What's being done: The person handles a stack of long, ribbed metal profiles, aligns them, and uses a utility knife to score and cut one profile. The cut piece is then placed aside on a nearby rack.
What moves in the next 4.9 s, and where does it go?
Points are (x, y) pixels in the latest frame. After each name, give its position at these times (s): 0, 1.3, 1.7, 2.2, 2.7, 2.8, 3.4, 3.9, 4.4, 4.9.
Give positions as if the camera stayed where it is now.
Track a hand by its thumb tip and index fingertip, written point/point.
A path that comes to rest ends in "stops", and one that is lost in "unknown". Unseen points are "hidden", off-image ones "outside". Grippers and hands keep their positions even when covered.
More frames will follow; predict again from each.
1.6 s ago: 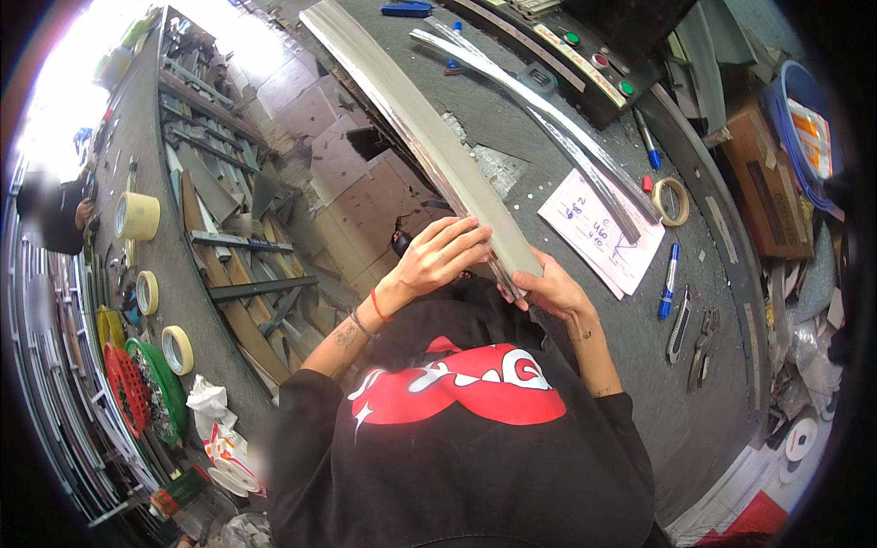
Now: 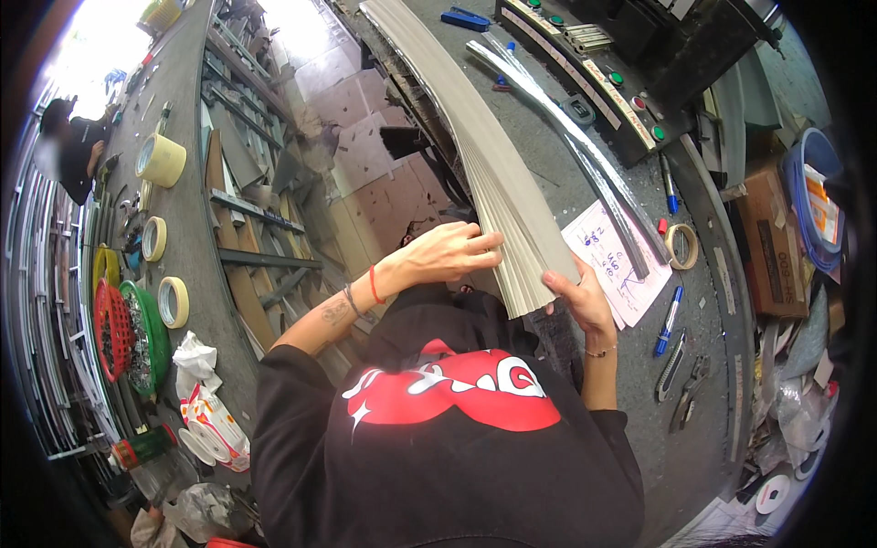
left hand: (465, 262)/(489, 256) (497, 254)/(510, 250) (496, 255)/(510, 247) (479, 260)/(494, 256) (479, 262)/(496, 258) (479, 263)/(497, 258) (478, 255)/(496, 251) (481, 257)/(500, 249) (479, 262)/(496, 253) (478, 262)/(503, 249)

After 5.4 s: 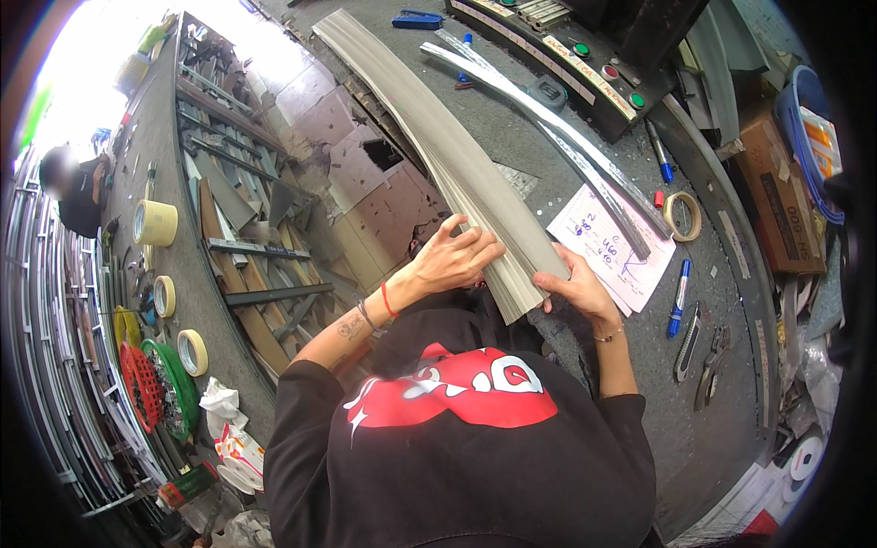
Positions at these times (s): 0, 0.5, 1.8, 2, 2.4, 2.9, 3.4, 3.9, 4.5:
left hand: (475, 272)/(495, 250) (471, 268)/(487, 257) (457, 270)/(475, 260) (458, 273)/(472, 265) (462, 269)/(487, 256) (467, 265)/(482, 262) (468, 264)/(479, 262) (469, 261)/(489, 254) (477, 261)/(494, 255)

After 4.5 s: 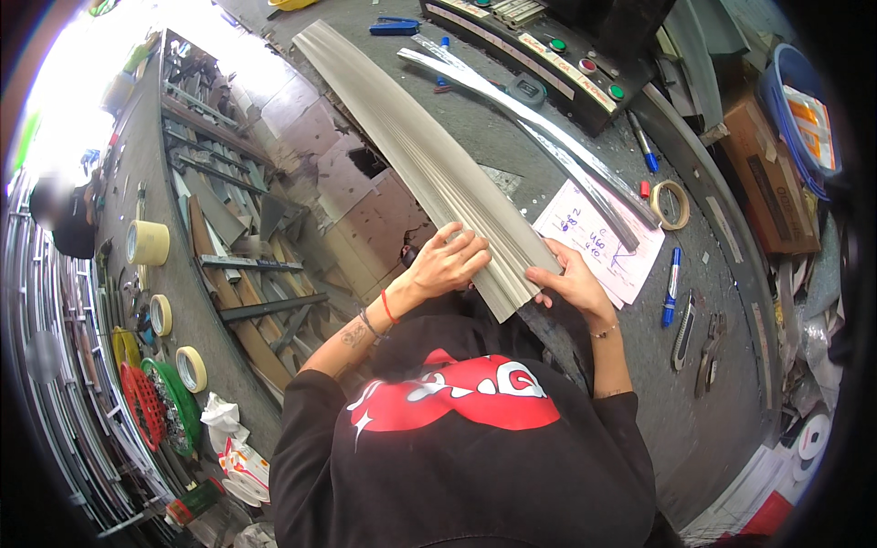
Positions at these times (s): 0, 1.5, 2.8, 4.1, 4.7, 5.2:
long beige ribbed profile stack: (418, 155) (436, 156) stops
metal utility knife: (684, 333) (698, 289) (602, 265) (610, 251) (623, 239) (643, 244)
left hand: (465, 263)/(481, 256) (502, 285)/(509, 260) (500, 253)/(500, 244) (494, 251)/(495, 243) stops
right hand: (527, 271)/(524, 254) (674, 323)/(680, 298) (608, 323)/(591, 286) (618, 298)/(606, 258) (620, 296)/(621, 246) (628, 305)/(625, 263)

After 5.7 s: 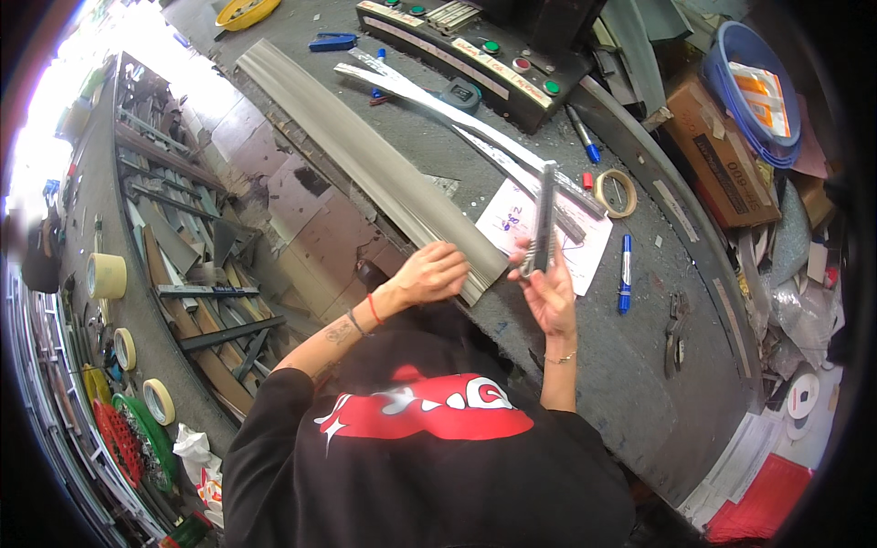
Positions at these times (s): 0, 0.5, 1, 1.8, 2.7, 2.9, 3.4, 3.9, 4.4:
metal utility knife: (543, 222) (474, 263) (468, 255) (473, 251) (468, 249) (469, 246) (475, 243) (585, 239) (520, 317)
left hand: (458, 277)/(464, 267) (465, 252)/(475, 255) (455, 235)/(459, 262) (462, 228)/(463, 256) (460, 221)/(481, 237) (461, 217)/(476, 239) (467, 221)/(480, 245) (465, 259)/(464, 257) (446, 264)/(452, 258)
right hand: (534, 271)/(541, 226) (480, 310)/(481, 268) (471, 300)/(473, 264) (478, 292)/(480, 263) (469, 281)/(478, 240) (463, 292)/(482, 240) (473, 271)/(481, 242) (567, 268)/(566, 238) (524, 337)/(527, 302)

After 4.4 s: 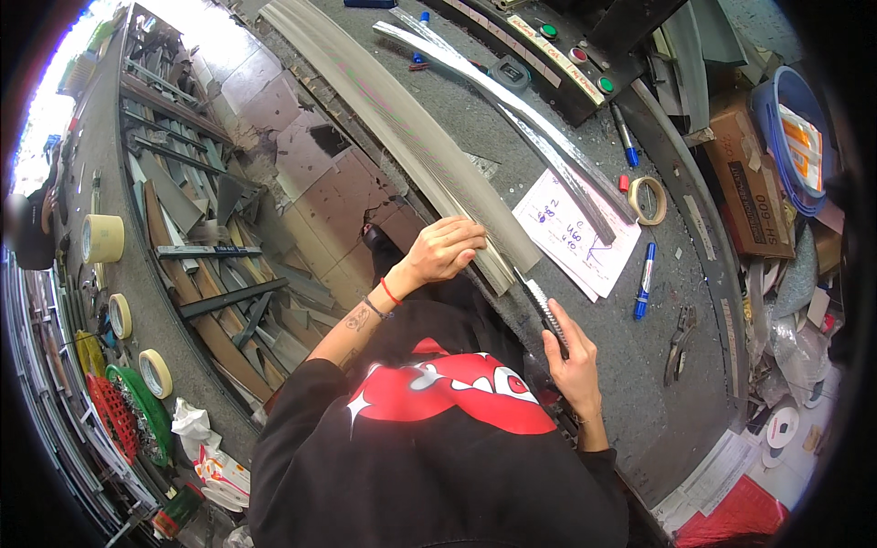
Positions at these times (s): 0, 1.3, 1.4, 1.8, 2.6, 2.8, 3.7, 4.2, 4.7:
metal utility knife: (545, 312) (537, 298) (541, 306) (639, 309) (544, 256) (538, 252) (557, 306) (547, 306) (537, 298)
left hand: (476, 249)/(481, 242) (475, 246)/(482, 241) (475, 246)/(482, 241) (502, 289)/(509, 276) (508, 289)/(512, 276) (509, 289)/(509, 278) (496, 300)/(517, 281) stops
right hand: (547, 333)/(555, 299) (545, 328)/(545, 293) (550, 336)/(550, 301) (621, 339)/(626, 311) (551, 290)/(536, 252) (551, 270)/(529, 248) (558, 324)/(562, 299) (555, 327)/(559, 303) (543, 317)/(547, 289)

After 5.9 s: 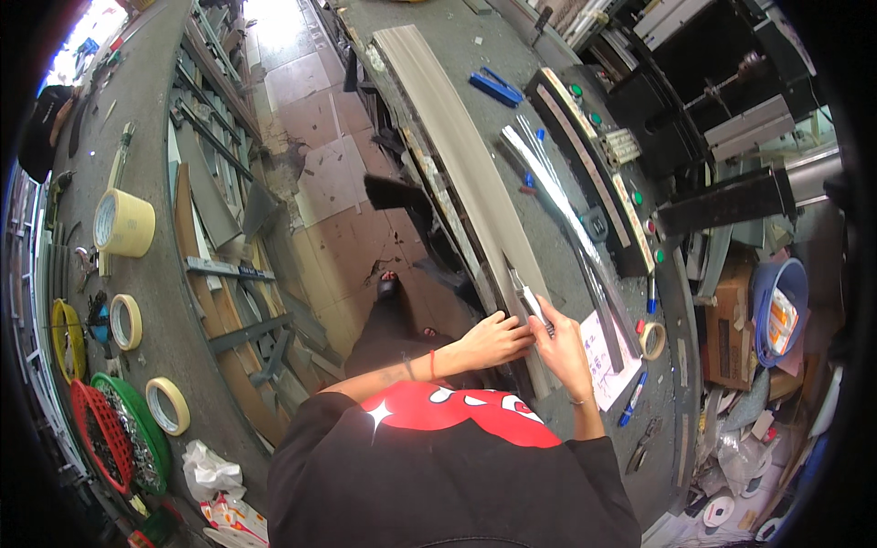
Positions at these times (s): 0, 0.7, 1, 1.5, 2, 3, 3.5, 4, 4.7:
long beige ribbed profile stack: (477, 185) (455, 137) (452, 130) (448, 128) (449, 132) (463, 166) (456, 150) (481, 207) (501, 255)
metal utility knife: (533, 304) (497, 226) (482, 185) (477, 184) (488, 199) (420, 91) (433, 11) (611, 292) (566, 428)
left hand: (525, 352)/(520, 344) (497, 296)/(502, 283) (484, 282)/(501, 273) (466, 235)/(474, 228) (476, 242)/(481, 230) (498, 321)/(502, 315) (488, 316)/(499, 310) (467, 265)/(479, 239) (510, 373)/(530, 358)
right hand: (536, 317)/(541, 296) (502, 237)/(506, 224) (487, 199)/(493, 186) (478, 198)/(484, 181) (491, 211)/(496, 193) (421, 100)/(426, 100) (429, 24)/(437, 13) (617, 303)/(616, 284) (560, 436)/(573, 417)

